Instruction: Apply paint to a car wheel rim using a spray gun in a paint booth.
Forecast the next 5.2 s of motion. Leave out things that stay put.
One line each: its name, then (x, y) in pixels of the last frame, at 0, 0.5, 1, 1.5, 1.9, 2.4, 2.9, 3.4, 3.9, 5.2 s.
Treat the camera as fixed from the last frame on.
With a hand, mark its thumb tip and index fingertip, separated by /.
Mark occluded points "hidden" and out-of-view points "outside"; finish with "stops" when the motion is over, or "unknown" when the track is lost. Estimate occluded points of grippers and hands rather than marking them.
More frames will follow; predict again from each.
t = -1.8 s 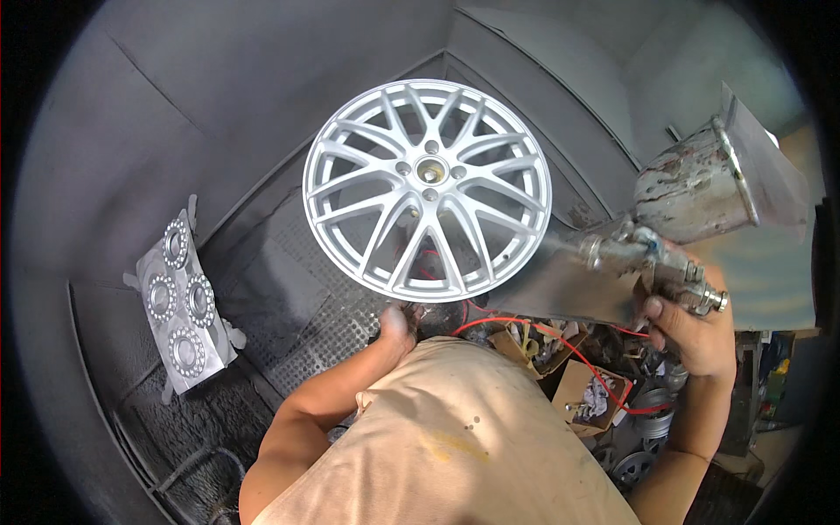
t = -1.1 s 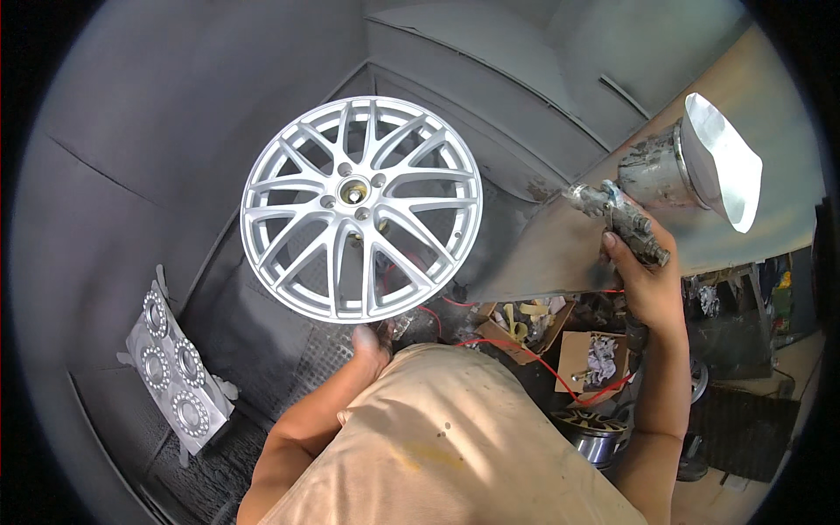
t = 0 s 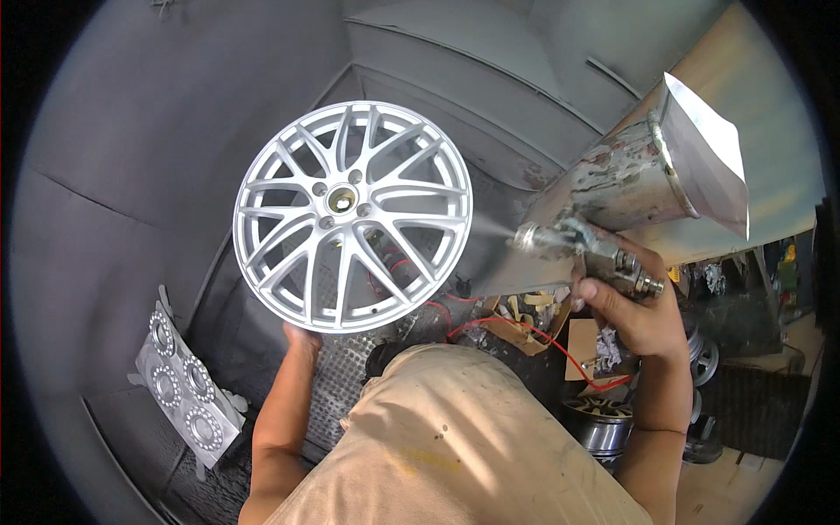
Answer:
silver multi-spoke wheel rim: (348, 209) (336, 212) (313, 222) (297, 232) (287, 238) (276, 242) (268, 245) (260, 246) (250, 248) (247, 246)
metal spray gun with paint cup: (606, 236) (608, 209) (493, 235) (380, 270) (388, 262) (365, 270) (313, 280) (281, 284) (238, 289) (237, 288)
left hand: (288, 300)/(303, 289) (304, 310)/(322, 303) (268, 312)/(282, 302) (277, 321)/(297, 316) (236, 306)/(248, 293) (265, 324)/(285, 318) (222, 313)/(233, 304) (254, 324)/(269, 322) (212, 309)/(220, 301) (243, 323)/(254, 319)
right hand: (582, 286)/(578, 233) (566, 249)/(576, 205) (452, 285)/(477, 240) (348, 320)/(372, 272) (358, 306)/(379, 265) (339, 307)/(361, 278) (295, 315)/(312, 283) (267, 318)/(279, 284) (227, 323)/(242, 294) (232, 319)/(237, 294)

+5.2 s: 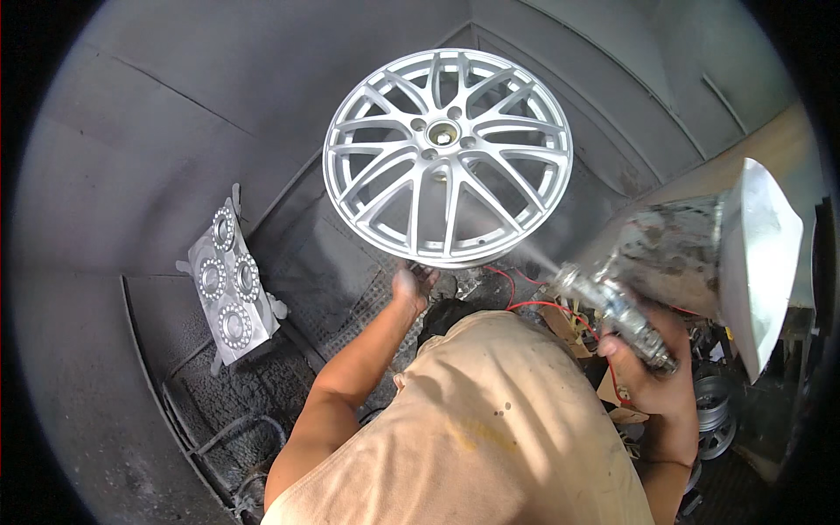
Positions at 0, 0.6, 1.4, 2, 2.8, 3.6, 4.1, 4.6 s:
silver multi-spoke wheel rim: (446, 147) (448, 134) (466, 126) (488, 135) (540, 158) (590, 197) (617, 235) (636, 267)
metal spray gun with paint cup: (637, 298) (650, 244) (687, 218) (716, 253) (738, 357) (735, 407) (714, 446) (728, 441)
left hand: (404, 255)/(420, 252) (424, 254)/(433, 255) (467, 260)/(474, 255) (489, 263)/(491, 251) (492, 264)/(505, 264) (537, 303)/(545, 307) (570, 356)/(577, 353) (559, 342)/(563, 345)
right hand: (604, 350)/(613, 299) (628, 309)/(619, 251) (666, 267)/(665, 238) (693, 292)/(696, 264) (715, 405)/(719, 367) (708, 447)/(716, 415) (691, 474)/(698, 454) (712, 454)/(721, 436)

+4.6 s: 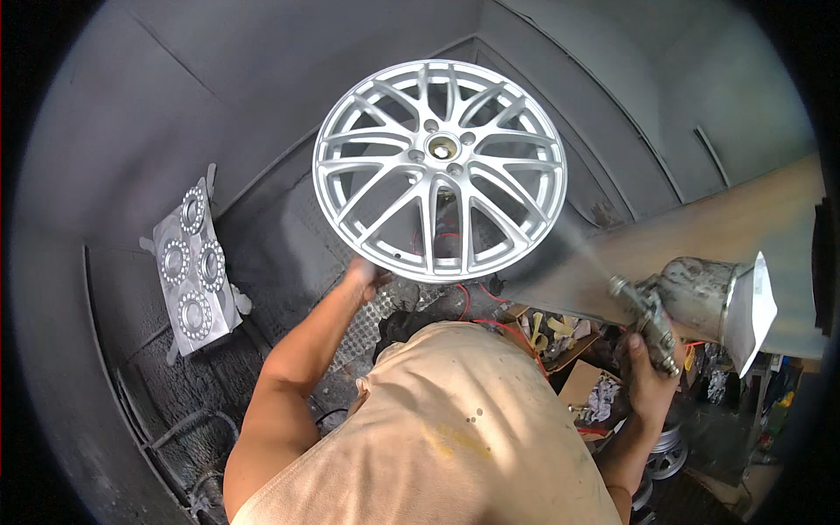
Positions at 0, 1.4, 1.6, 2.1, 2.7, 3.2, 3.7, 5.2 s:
silver multi-spoke wheel rim: (441, 160) (444, 159) (446, 158) (446, 156) (452, 153) (446, 149) (460, 157) (465, 162)
metal spray gun with paint cup: (663, 311) (677, 339) (661, 351) (688, 336) (673, 347) (641, 362) (647, 315) (554, 119)
left hand: (377, 240)/(390, 249) (412, 284)/(420, 285) (374, 242)/(389, 244) (428, 294)/(440, 294) (462, 289)/(467, 283) (362, 243)/(378, 242) (471, 304)/(479, 297) (443, 276)/(449, 271)
right hand: (633, 338)/(644, 309) (643, 359)/(660, 329) (624, 382)/(633, 350) (651, 355)/(663, 330) (634, 370)/(646, 342) (609, 401)/(610, 368) (619, 354)/(620, 325) (526, 183)/(518, 138)

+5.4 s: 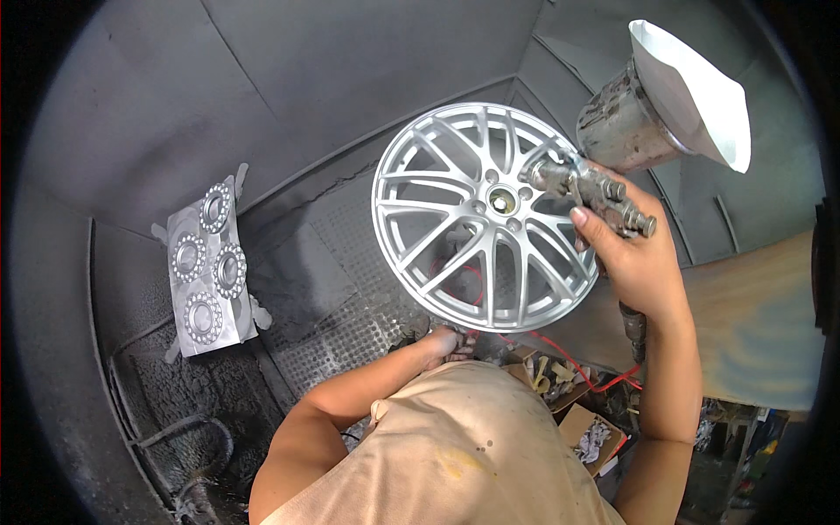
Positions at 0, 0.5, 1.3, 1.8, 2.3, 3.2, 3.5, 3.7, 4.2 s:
silver multi-spoke wheel rim: (495, 210) (491, 204) (485, 189) (484, 191) (476, 187) (490, 160) (487, 143) (481, 155) (499, 168)
metal spray gun with paint cup: (606, 171) (658, 178) (591, 142) (635, 159) (573, 148) (673, 307) (703, 184) (662, 126) (691, 229)
left hand: (464, 340)/(474, 331) (411, 288)/(422, 287) (438, 324)/(448, 319) (425, 275)/(437, 280) (459, 338)/(464, 332) (452, 311)/(462, 320) (421, 327)/(424, 323) (406, 323)/(406, 316) (345, 380)/(336, 375)
right hand: (578, 215)/(576, 180) (627, 208)/(622, 184) (565, 179)/(564, 150) (608, 190)/(605, 164) (541, 199)/(541, 157) (646, 355)/(645, 333) (675, 216)/(676, 190) (634, 157)/(631, 129) (665, 272)/(664, 235)

